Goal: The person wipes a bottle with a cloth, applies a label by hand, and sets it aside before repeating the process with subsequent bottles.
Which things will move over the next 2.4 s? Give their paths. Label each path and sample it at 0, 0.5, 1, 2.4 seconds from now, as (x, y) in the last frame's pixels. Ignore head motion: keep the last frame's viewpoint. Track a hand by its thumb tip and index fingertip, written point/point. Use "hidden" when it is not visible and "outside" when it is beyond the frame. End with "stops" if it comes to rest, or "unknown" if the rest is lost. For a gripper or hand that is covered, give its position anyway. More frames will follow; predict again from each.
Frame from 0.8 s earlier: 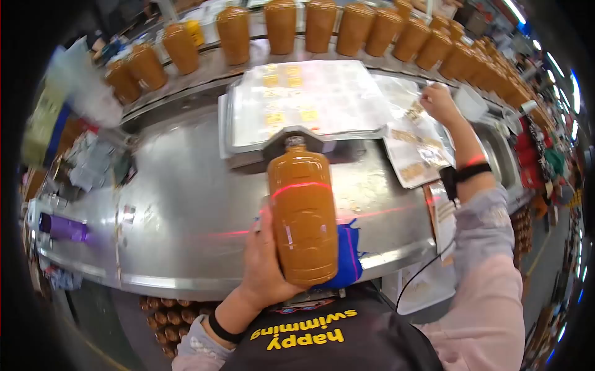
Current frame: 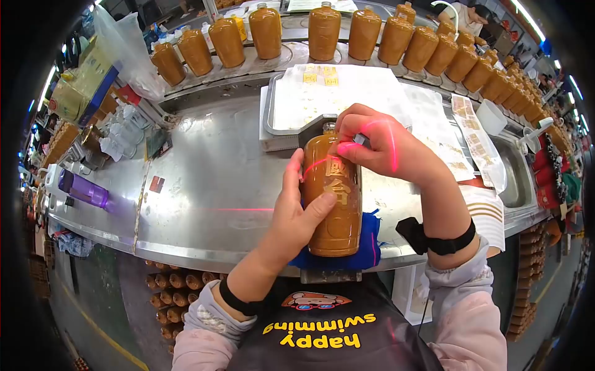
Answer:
right hand: (344, 152)/(349, 144) (337, 154)/(349, 148) (338, 154)/(349, 146) (362, 184)/(365, 152)

